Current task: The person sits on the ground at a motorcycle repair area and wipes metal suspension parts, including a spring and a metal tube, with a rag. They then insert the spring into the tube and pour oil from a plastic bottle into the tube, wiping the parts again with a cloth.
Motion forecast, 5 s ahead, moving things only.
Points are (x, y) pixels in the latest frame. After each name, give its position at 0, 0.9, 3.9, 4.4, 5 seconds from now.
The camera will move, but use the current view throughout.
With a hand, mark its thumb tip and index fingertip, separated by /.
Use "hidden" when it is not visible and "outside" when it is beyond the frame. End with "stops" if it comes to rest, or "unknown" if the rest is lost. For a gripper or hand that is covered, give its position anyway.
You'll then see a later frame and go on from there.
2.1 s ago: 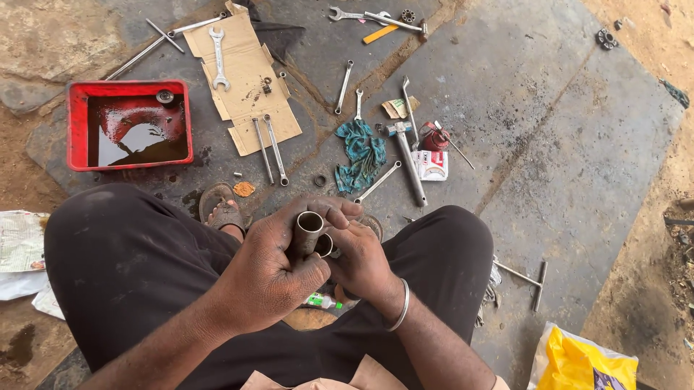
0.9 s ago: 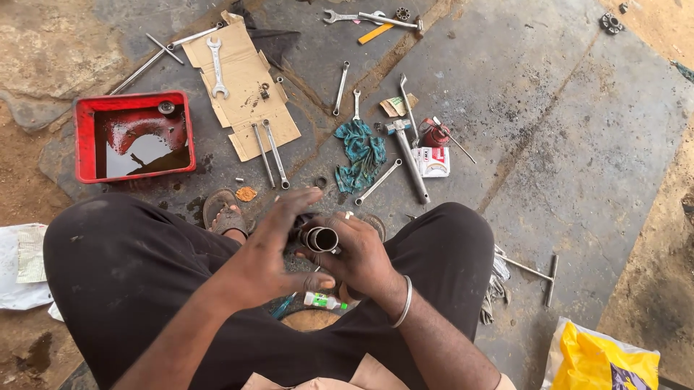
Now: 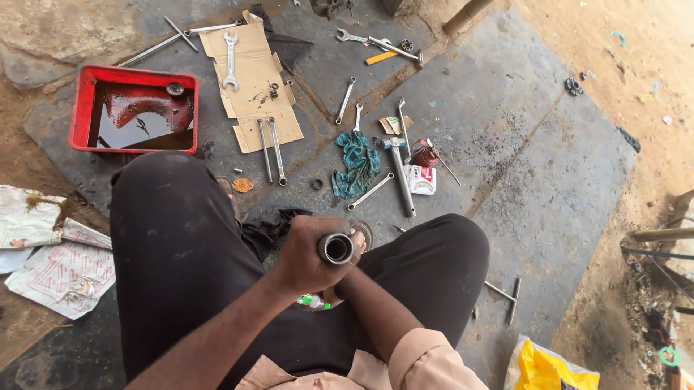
metal fork tube: (334, 249) (293, 242) (343, 315) (340, 296) (357, 187)
left hand: (360, 245)/(340, 251) (330, 229)/(301, 244) (374, 303)/(356, 299) (370, 281)/(348, 283) (381, 201)/(362, 200)

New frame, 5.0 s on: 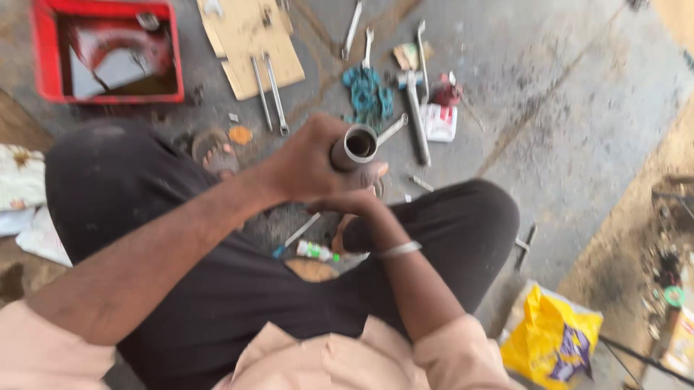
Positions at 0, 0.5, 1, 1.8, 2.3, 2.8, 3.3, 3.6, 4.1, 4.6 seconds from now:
metal fork tube: (355, 148) (359, 260) (337, 236) (280, 152) (264, 134) (300, 148) (271, 139) (275, 150) (304, 140) (334, 147)
plastic oil bottle: (314, 251) hidden hidden hidden (310, 205) (382, 169) (401, 165) (404, 162) (404, 158) (377, 204)
green bottle cap: (336, 257) hidden hidden hidden (328, 221) (411, 123) (394, 119) (398, 117) (378, 119) (361, 150)
left hand: (377, 177)/(355, 175) (360, 264)/(351, 247) (348, 236)/(333, 229) (303, 127)/(283, 136) (297, 131)/(275, 147) (335, 155)/(309, 170) (326, 140)/(302, 160) (329, 150)/(302, 170) (346, 143)/(349, 117) (371, 172)/(367, 150)
right hand: (310, 211)/(309, 177) (315, 206)/(302, 191) (312, 195)/(309, 176) (298, 213)/(298, 204) (318, 213)/(313, 186) (378, 167)/(379, 122) (373, 137)/(368, 129) (384, 135)/(378, 124) (383, 143)/(359, 125) (370, 186)/(343, 144)

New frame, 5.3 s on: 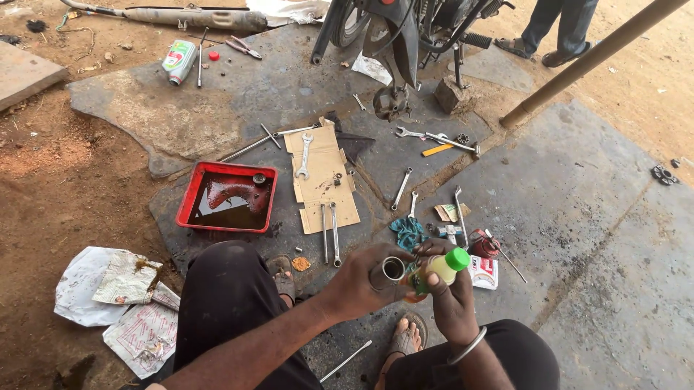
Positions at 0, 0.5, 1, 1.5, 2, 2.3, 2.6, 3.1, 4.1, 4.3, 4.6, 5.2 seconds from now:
metal fork tube: (388, 272) (391, 266) (373, 264) (376, 271) (375, 269) (374, 269) (372, 272) (372, 273) (379, 277) stops
plastic oil bottle: (434, 273) (418, 265) (403, 262) (408, 270) (404, 269) (409, 268) (407, 269) (430, 256) stops
green bottle cap: (458, 259) (433, 253) (421, 243) (425, 260) (423, 255) (457, 216) (365, 215) stops
left hand: (415, 298)/(409, 260) (415, 294)/(412, 258) (402, 294)/(400, 256) (401, 296)/(402, 257) (398, 298)/(401, 258) (399, 299)/(402, 260) (398, 301)/(400, 261) (402, 308)/(399, 247) (406, 313)/(398, 262) stops
right hand: (423, 278)/(425, 255) (425, 264)/(440, 242) (411, 262)/(418, 230) (415, 283)/(413, 248) (413, 272)/(426, 244) (453, 238)/(455, 210) (421, 274)/(427, 237) (416, 276)/(436, 232) (422, 273)/(426, 244) (420, 275)/(426, 246) (424, 275)/(426, 246) (426, 274)/(426, 247)

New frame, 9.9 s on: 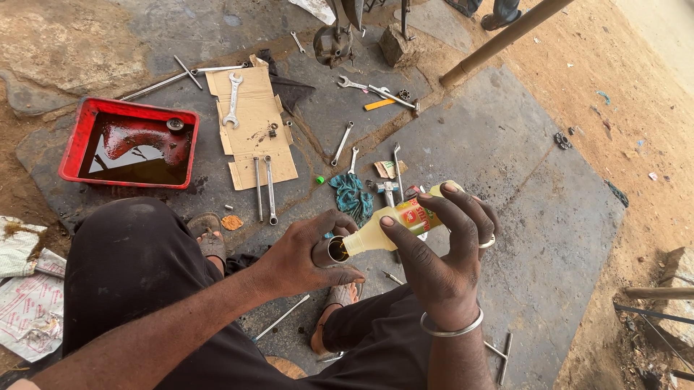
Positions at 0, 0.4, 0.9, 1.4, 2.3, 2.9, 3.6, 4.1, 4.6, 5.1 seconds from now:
metal fork tube: (332, 251) (332, 252) (330, 254) (331, 255) (336, 243) (311, 185) (297, 202) stops
plastic oil bottle: (402, 220) (404, 220) (396, 224) (392, 233) (381, 207) (327, 158) stops
left hand: (361, 286)/(355, 232) (361, 286)/(355, 233) (363, 289)/(361, 234) (366, 289)/(364, 235) (366, 251)/(359, 237) (333, 202)/(327, 190) (329, 205)/(322, 190) (322, 202)/(319, 189) stops
right hand: (387, 231)/(383, 223) (379, 233)/(377, 230) (364, 241)/(355, 242) (388, 264)/(429, 247) (372, 240)/(433, 191) (304, 200)/(355, 124) (326, 213)/(369, 141) (317, 213)/(355, 149) (319, 213)/(362, 144) (317, 212)/(360, 144)

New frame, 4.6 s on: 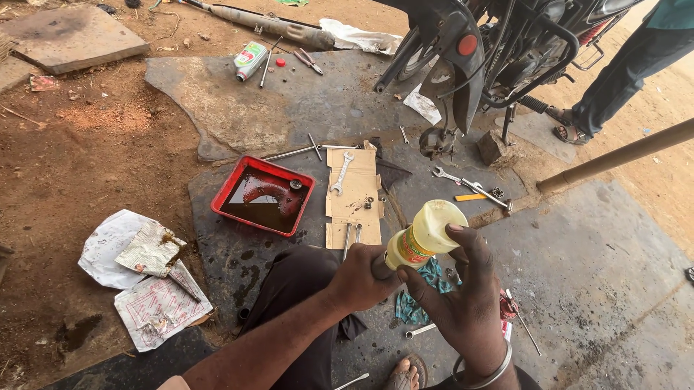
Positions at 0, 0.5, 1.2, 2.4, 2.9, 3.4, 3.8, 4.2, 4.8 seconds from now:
metal fork tube: (382, 265) (382, 266) (386, 268) (401, 263) (432, 241) (423, 254) (413, 254) (412, 254) (327, 242)
plastic oil bottle: (424, 236) (422, 236) (426, 238) (435, 228) (444, 218) (454, 207) (464, 196) (474, 192) (393, 272)
left hand: (408, 274)/(405, 264) (407, 274)/(403, 265) (412, 277)/(408, 265) (417, 274)/(413, 262) (442, 260)/(437, 248) (433, 269)/(429, 255) (427, 265)/(418, 257) (424, 264)/(412, 259) (364, 242)/(338, 257)
right hand: (404, 280)/(453, 227) (402, 278)/(451, 226) (406, 278)/(456, 228) (420, 263)/(473, 211) unknown

